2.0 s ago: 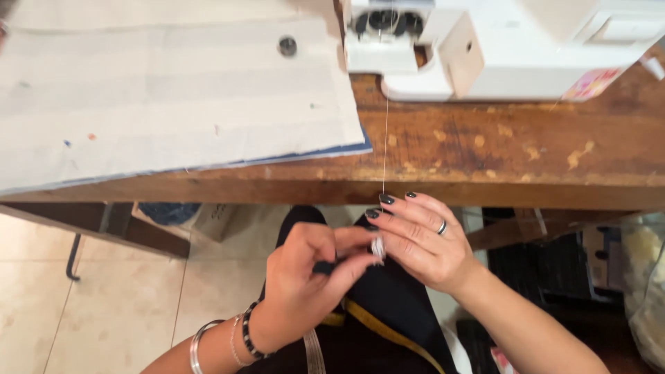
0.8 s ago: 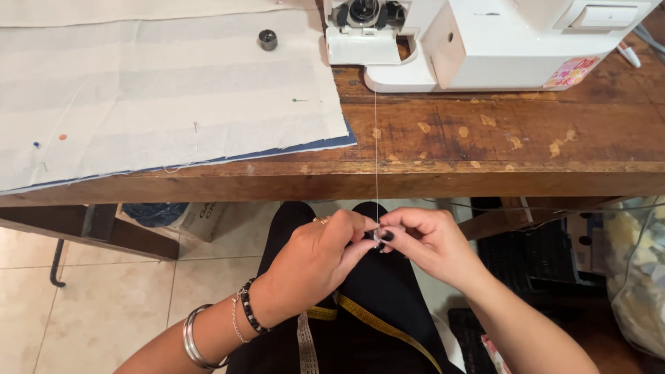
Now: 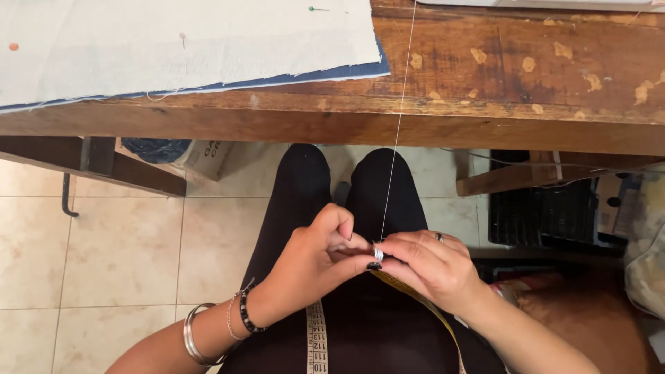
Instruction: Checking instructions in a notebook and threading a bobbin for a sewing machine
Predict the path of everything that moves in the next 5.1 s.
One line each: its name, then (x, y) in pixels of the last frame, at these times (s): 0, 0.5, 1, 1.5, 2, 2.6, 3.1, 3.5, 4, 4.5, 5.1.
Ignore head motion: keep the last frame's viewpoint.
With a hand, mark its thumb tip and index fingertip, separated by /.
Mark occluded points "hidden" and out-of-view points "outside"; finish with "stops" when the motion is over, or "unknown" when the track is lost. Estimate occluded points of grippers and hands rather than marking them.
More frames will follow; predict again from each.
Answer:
small bobbin with white thread: (378, 253) (381, 236) (383, 214) (392, 201) (390, 178) (392, 154) (385, 221) (386, 289) (383, 270) (386, 245) (387, 224)
left hand: (373, 262)/(343, 241) (375, 244)/(347, 236) (375, 228)/(348, 201) (388, 210)/(360, 199) (382, 186)/(349, 169) (384, 167)/(352, 158) (376, 247)/(350, 220) (379, 308)/(349, 276) (380, 283)/(348, 268) (379, 280)/(347, 239) (384, 231)/(376, 216)
right hand: (378, 262)/(381, 242) (390, 247)/(386, 220) (377, 230)/(382, 204) (399, 199)/(393, 195) (389, 188)/(393, 165) (398, 153)/(389, 161) (385, 235)/(385, 209) (385, 302)/(388, 277) (392, 288)/(393, 254) (384, 259)/(387, 234) (392, 230)/(390, 218)

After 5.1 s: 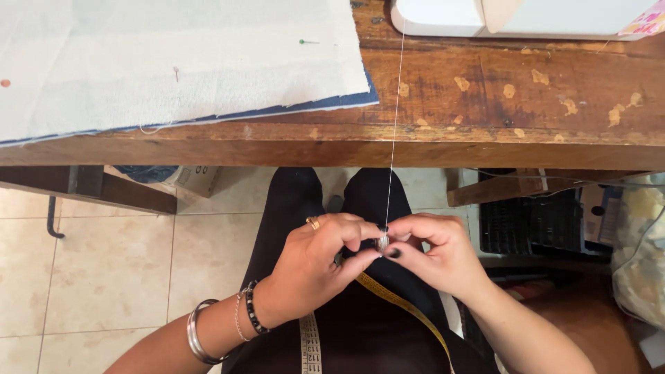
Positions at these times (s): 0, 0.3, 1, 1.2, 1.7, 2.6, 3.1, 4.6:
small bobbin with white thread: (382, 243) (384, 228) (390, 202) (393, 189) (399, 172) hidden hidden (402, 249)
left hand: (380, 250)/(372, 236) (379, 252)/(347, 216) (388, 229)/(362, 201) (386, 205)/(359, 182) (392, 183)/(369, 175) (402, 313)/(415, 270) (466, 299)/(434, 254) (399, 273)/(397, 241)
right hand: (387, 248)/(385, 236) (383, 243)/(383, 217) (388, 213)/(388, 199) (390, 200)/(393, 178) (408, 177)/(394, 170) unknown

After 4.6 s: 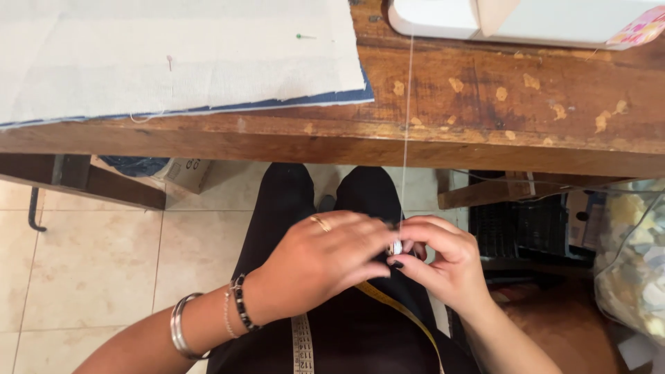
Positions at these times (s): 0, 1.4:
small bobbin with white thread: (395, 247) (402, 193)
left hand: (392, 271)/(391, 239) (401, 210)/(406, 186)
right hand: (392, 260)/(394, 237) (397, 208)/(403, 176)

